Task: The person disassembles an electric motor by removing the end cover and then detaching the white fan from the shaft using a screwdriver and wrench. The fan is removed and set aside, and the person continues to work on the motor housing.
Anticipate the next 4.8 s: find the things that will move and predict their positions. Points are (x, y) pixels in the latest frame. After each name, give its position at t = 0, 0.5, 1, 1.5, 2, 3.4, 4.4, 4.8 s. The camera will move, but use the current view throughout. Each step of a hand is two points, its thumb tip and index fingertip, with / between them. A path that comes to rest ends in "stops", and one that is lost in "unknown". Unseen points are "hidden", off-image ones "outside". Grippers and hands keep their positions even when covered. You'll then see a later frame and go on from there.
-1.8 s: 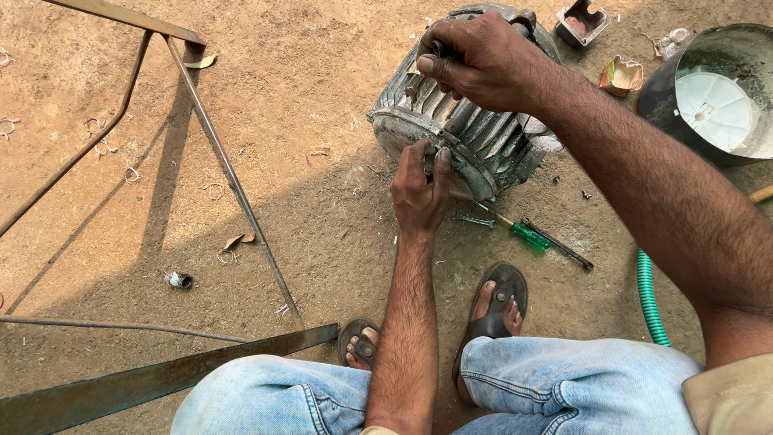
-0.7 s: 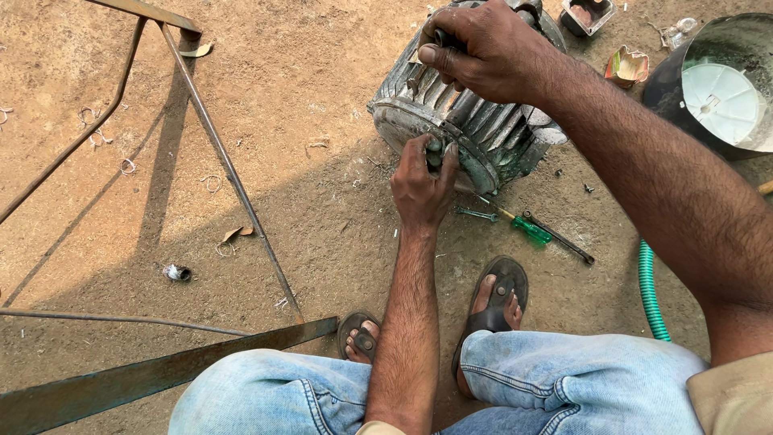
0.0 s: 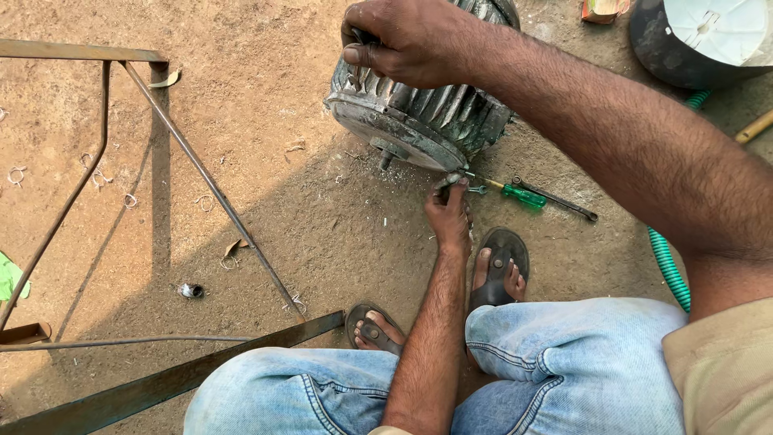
dark metal open-ended wrench: (355, 54) (356, 59) (361, 56) (518, 37) (491, 207) (516, 179) (485, 198) (473, 176)
left hand: (460, 186)/(460, 189) (460, 178)/(464, 188) (452, 177)/(463, 184) (456, 179)/(461, 187) (436, 190)/(445, 202) (461, 192)/(466, 196) (464, 191)/(463, 182) (455, 179)/(460, 188)
right hand: (352, 59)/(367, 49) (345, 64)/(357, 48) (350, 63)/(360, 50) (552, 55)/(544, 53) (491, 213)/(496, 203) (522, 189)/(524, 182) (489, 206)/(493, 200) (481, 181)/(490, 189)

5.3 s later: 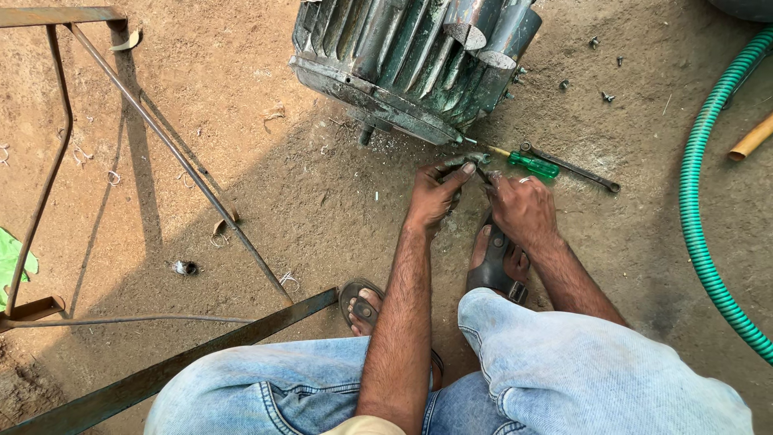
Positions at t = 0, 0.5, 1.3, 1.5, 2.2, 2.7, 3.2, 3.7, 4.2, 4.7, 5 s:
dark metal open-ended wrench: (486, 178) (466, 160) (502, 160) (487, 177) (483, 180) (508, 164) (525, 174) (534, 169) (480, 175) (476, 169) (487, 174)
left hand: (469, 168)/(470, 160) (454, 159)/(455, 149) (440, 159)/(443, 151) (441, 159)/(446, 151) (443, 161)/(447, 151) (449, 157)/(450, 150) (445, 149)/(449, 157) (442, 151)/(446, 160) (455, 162)/(459, 163) (452, 159)/(455, 155) (445, 158)/(449, 154)
right hand: (496, 191)/(500, 183) (478, 172)/(481, 168) (493, 174)/(494, 160) (491, 189)/(492, 167) (479, 185)/(486, 170) (526, 167)/(528, 165) (544, 173)/(543, 174) (556, 178)/(553, 175) (485, 184)/(487, 176) (479, 178)/(481, 171) (494, 183)/(500, 178)

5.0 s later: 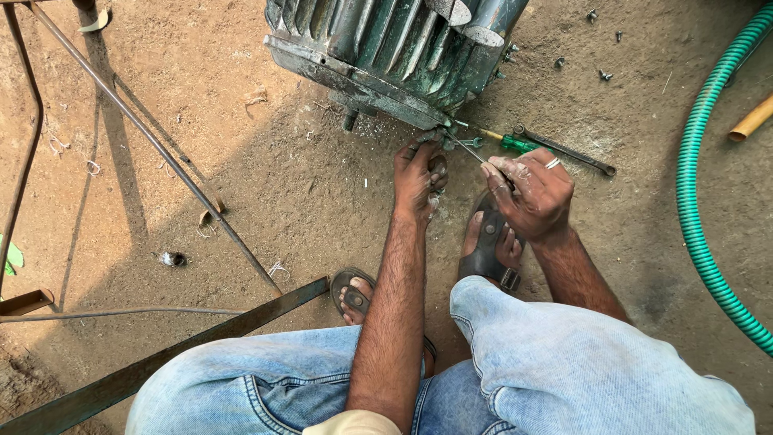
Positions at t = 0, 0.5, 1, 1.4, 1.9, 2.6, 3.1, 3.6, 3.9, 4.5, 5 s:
dark metal open-ended wrench: (478, 157) (477, 152) (473, 155) (472, 150) (474, 131) (461, 139) (423, 138) (468, 148) (472, 147) (460, 131) (458, 126)
left hand: (436, 141)/(440, 136) (430, 142)/(434, 146) (428, 141)/(436, 140) (432, 137)/(440, 136) (424, 132)/(432, 131) (427, 130)/(437, 125) (424, 130)/(434, 127) (428, 132)/(439, 128) (430, 134)/(439, 130) (428, 134)/(438, 133) (433, 137)/(439, 126)
right hand: (485, 167)/(492, 161) (474, 164)/(489, 151) (474, 163)/(483, 156) (473, 157)/(483, 152) (487, 150)/(486, 136) (462, 151)/(467, 136) (444, 147)/(445, 137) (477, 162)/(477, 149) (476, 156)/(477, 143) (459, 139)/(459, 128) (455, 139)/(455, 128)

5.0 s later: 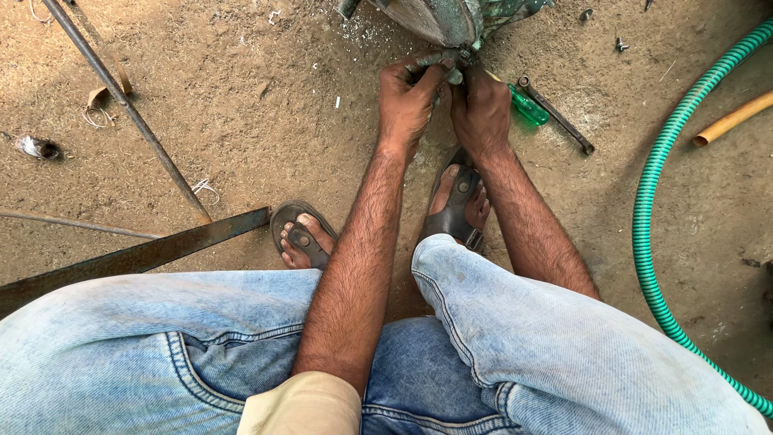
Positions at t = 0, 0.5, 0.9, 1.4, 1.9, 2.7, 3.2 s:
dark metal open-ended wrench: (465, 66) (489, 90) (508, 87) (526, 106) (547, 92) (489, 77) (476, 69)
left hand: (441, 70)/(450, 58) (436, 65)/(446, 61) (442, 53)/(437, 56) (448, 49)/(458, 56) (453, 41)/(458, 57) (431, 48)/(445, 65) (436, 62)/(449, 73)
right hand: (456, 81)/(461, 68) (486, 94)/(494, 83) (515, 107)/(526, 98) (542, 126)/(545, 122) (556, 111)/(574, 116) (504, 148)/(502, 138) (493, 135)/(491, 125)

